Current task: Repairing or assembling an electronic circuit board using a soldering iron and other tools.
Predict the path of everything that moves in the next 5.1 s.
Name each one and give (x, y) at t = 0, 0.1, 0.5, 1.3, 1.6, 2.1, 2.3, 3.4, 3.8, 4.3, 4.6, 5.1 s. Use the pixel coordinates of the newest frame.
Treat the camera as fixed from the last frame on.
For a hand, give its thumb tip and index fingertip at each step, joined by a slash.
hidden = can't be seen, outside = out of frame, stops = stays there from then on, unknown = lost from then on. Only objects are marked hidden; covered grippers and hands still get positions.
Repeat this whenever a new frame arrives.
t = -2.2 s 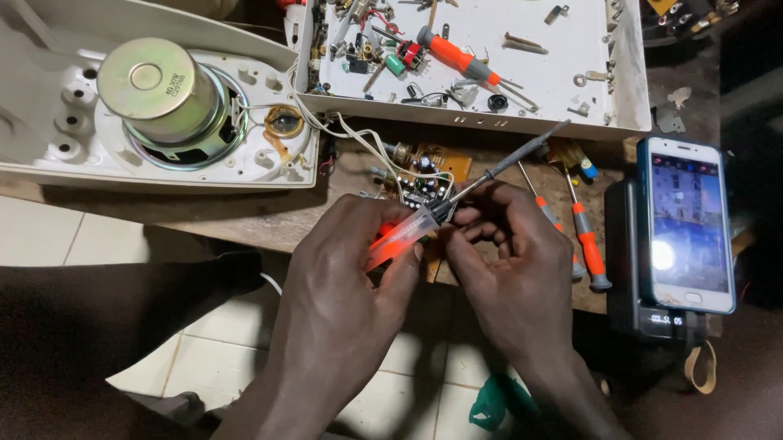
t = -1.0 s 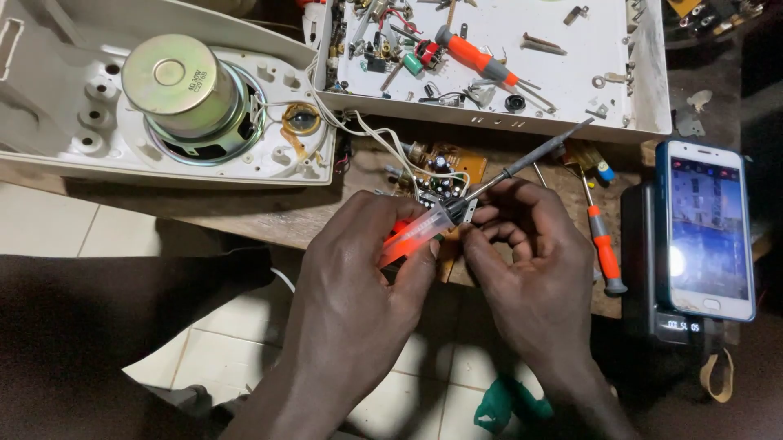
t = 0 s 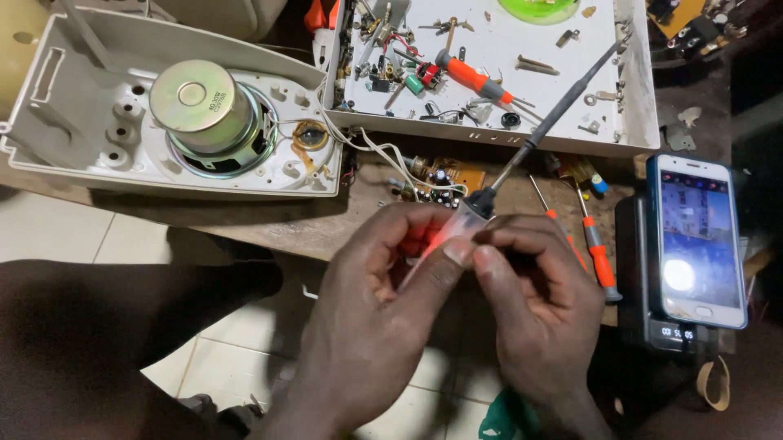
soldering iron with translucent red-lit handle: (482, 202) (507, 214) (634, 253) (602, 250) (567, 249) (558, 250) (557, 248) (535, 238) (532, 246) (529, 237) (535, 244) (524, 239)
orange circuit board with knobs and capacitors: (440, 189) (440, 189) (440, 189) (440, 189) (440, 189) (441, 223) (442, 220) (436, 217) (439, 218) (436, 215) (432, 225) (438, 220)
left hand: (461, 247)/(466, 226) (482, 269)/(486, 236) (499, 286)/(505, 251) (468, 278)/(484, 267) (436, 253)/(409, 270) (394, 255)/(369, 287) (397, 256)/(376, 285) (424, 262)/(422, 257) (402, 275)/(408, 252) (386, 267)/(390, 263) (369, 250)/(380, 243) (394, 252)/(409, 249)
right hand: (488, 250)/(487, 240) (484, 281)/(479, 255) (547, 283)/(536, 279) (546, 280)/(537, 320) (512, 271)/(504, 329) (505, 275)/(500, 321) (503, 269)/(495, 316) (473, 277)/(475, 290) (465, 283)/(469, 269) (465, 277)/(468, 266) (469, 282)/(481, 280) (463, 279)/(463, 270)

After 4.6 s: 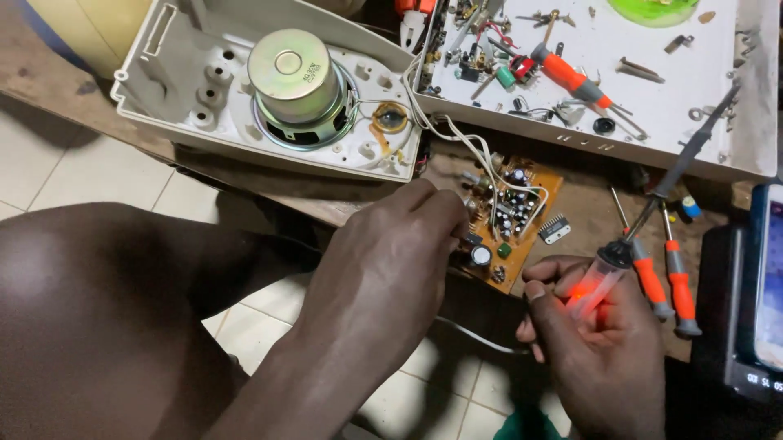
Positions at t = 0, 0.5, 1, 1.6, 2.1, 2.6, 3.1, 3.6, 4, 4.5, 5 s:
soldering iron with translucent red-lit handle: (617, 254) (604, 248) (597, 250) (596, 249) (600, 243) (582, 256) (566, 248) (567, 246) (575, 247) (572, 243) (566, 238)
orange circuit board with knobs and capacitors: (510, 220) (516, 215) (517, 215) (513, 215) (512, 214) (524, 205) stops
left hand: (443, 237)/(455, 231) (470, 242)/(485, 241) (489, 264)/(494, 250) (477, 273)/(487, 239) (478, 274)/(483, 248) (588, 296)/(556, 261) (551, 283)/(525, 275) (552, 278)/(530, 280) (565, 277)/(537, 278) (567, 272)/(537, 274) (557, 271)/(542, 250)
right hand: (535, 284)/(547, 284) (529, 280)/(530, 270) (527, 281)/(529, 276) (525, 279)/(528, 276) (527, 281)/(530, 277) (532, 316)/(529, 285) outside outside outside outside outside

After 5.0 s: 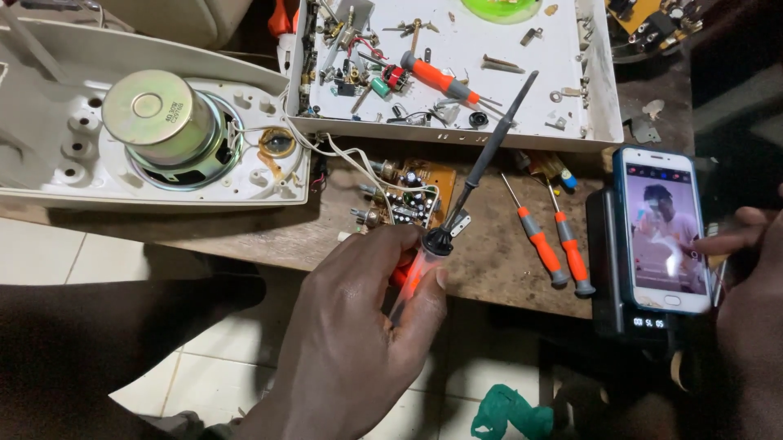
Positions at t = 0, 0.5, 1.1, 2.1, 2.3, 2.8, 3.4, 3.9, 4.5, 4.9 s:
soldering iron with translucent red-lit handle: (438, 241) (438, 240) (441, 254) (427, 288) (432, 281) (453, 268) (468, 263) (458, 261) (429, 273) (404, 253)
left hand: (433, 274)/(421, 255) (432, 273)/(428, 229) (443, 289)/(432, 254) (393, 234)/(393, 213) (220, 164)/(232, 174) (384, 227)/(369, 246) (417, 256)/(420, 258) (440, 277)/(435, 270) (456, 287)/(452, 290) (434, 265)/(431, 270)
right hand: (750, 223)/(744, 209) (754, 217)/(757, 197) (480, 300)/(489, 255) (425, 320)/(430, 268) (428, 313)/(432, 266) (448, 299)/(448, 249) (453, 283)/(451, 250) (453, 300)/(455, 236) (430, 320)/(447, 258) (482, 264)/(488, 246)

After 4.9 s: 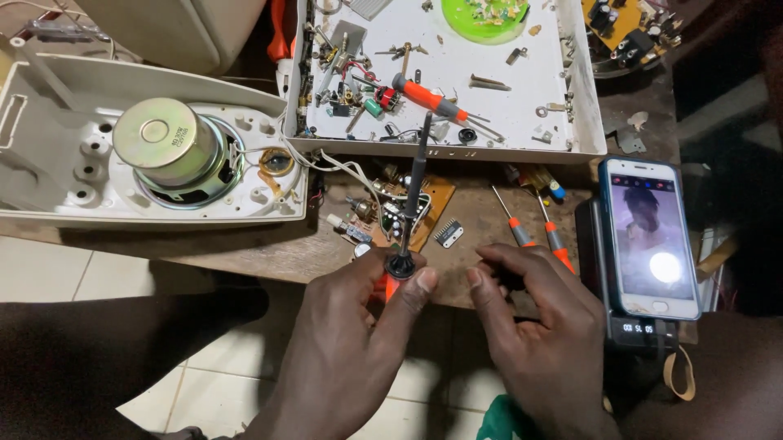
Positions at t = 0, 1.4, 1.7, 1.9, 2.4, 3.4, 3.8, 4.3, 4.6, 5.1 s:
soldering iron with translucent red-lit handle: (400, 264) (404, 255) (405, 254) (407, 259) (430, 284) (429, 285) (416, 267) (433, 282) (423, 273) (410, 263)
black IC chip with metal tab: (449, 233) (448, 242) (453, 247) (460, 248) (506, 219) (491, 234) (478, 243) (460, 264) (461, 254) (459, 252)
left hand: (428, 276)/(427, 280) (428, 269)/(417, 269) (429, 269)/(417, 277) (432, 273)/(425, 265) (448, 301)/(416, 317) (445, 300)/(415, 318) (448, 287)/(448, 271) (464, 299)/(487, 277) (457, 287)/(476, 260) (443, 279)/(451, 261)
right hand: (475, 273)/(480, 256) (451, 248)/(447, 227) (462, 251)/(458, 226) (471, 253)/(466, 243) (511, 231)/(520, 214) (492, 255)/(500, 232) (484, 264)/(482, 239) (460, 284)/(471, 261) (474, 264)/(467, 248) (476, 261)/(469, 248)

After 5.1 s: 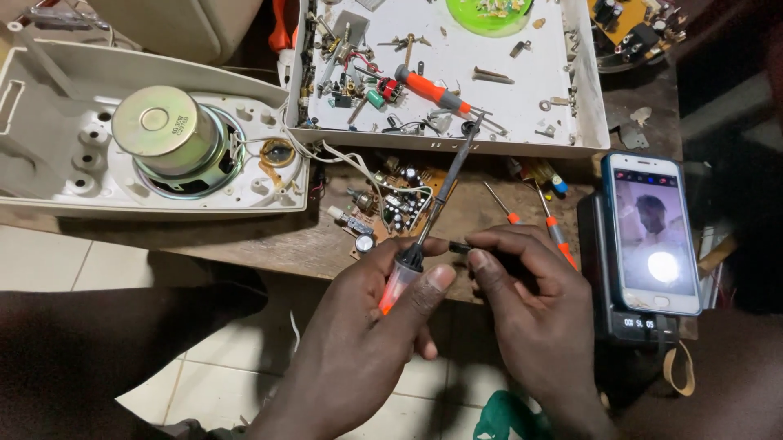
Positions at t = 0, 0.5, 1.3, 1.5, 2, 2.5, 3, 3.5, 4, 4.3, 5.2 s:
soldering iron with translucent red-lit handle: (411, 258) (393, 250) (406, 263) (415, 271) (400, 258) (394, 258) (392, 258) (494, 237) (475, 238) (471, 238) (459, 239)
black IC chip with metal tab: (460, 247) (448, 267) (448, 276) (458, 265) (484, 236) stops
left hand: (444, 273)/(452, 256) (430, 270)/(427, 264) (436, 280)/(438, 288) (442, 286)/(442, 295) (433, 273)/(435, 261) (432, 262)/(427, 275) (424, 262)/(448, 238) (435, 275)/(435, 251) (452, 291)/(437, 290) (455, 297)/(442, 299) (433, 275)/(431, 280)
right hand: (477, 257)/(470, 243) (461, 282)/(465, 260) (457, 282)/(448, 287) (463, 282)/(454, 292) (495, 248)/(490, 247) (472, 258)/(473, 243) (411, 323)/(416, 279) (468, 273)/(466, 254) (460, 269)/(465, 256) (459, 270)/(464, 263) (451, 271)/(461, 262)

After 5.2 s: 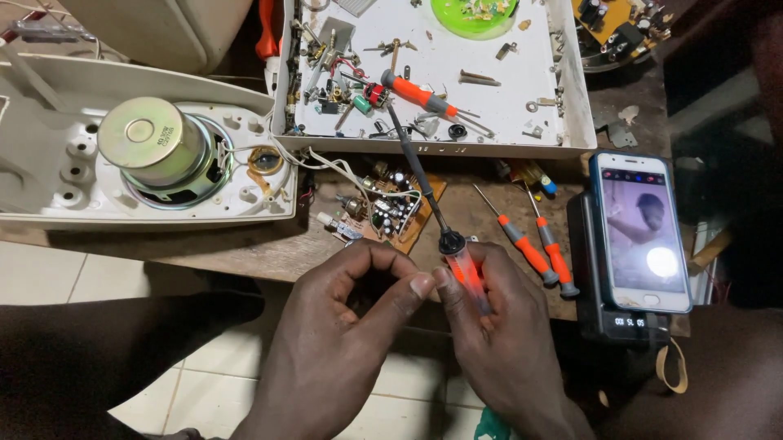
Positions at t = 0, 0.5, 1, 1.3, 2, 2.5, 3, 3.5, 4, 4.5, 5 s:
soldering iron with translucent red-lit handle: (450, 242) (449, 244) (447, 244) (447, 244) (447, 244) (460, 238) (455, 240) (477, 250) (525, 272) (503, 273) (490, 281)
left hand: (423, 279)/(421, 284) (411, 267)/(423, 289) (414, 277)/(348, 321) (404, 262)/(372, 313) (393, 258)/(365, 278) (399, 265)/(404, 272) (379, 282)/(382, 286) (410, 266)/(404, 263) (425, 278)/(418, 281) (428, 281)/(417, 290) (433, 291)/(421, 293)
right hand: (442, 274)/(453, 264) (442, 274)/(453, 267) (439, 275)/(454, 267) (440, 276)/(455, 267) (440, 276)/(454, 268) (448, 274)/(454, 266) (444, 276)/(454, 271) (447, 278)/(452, 277) (450, 294)/(444, 282) (446, 295)/(446, 295) (451, 302)/(453, 310)

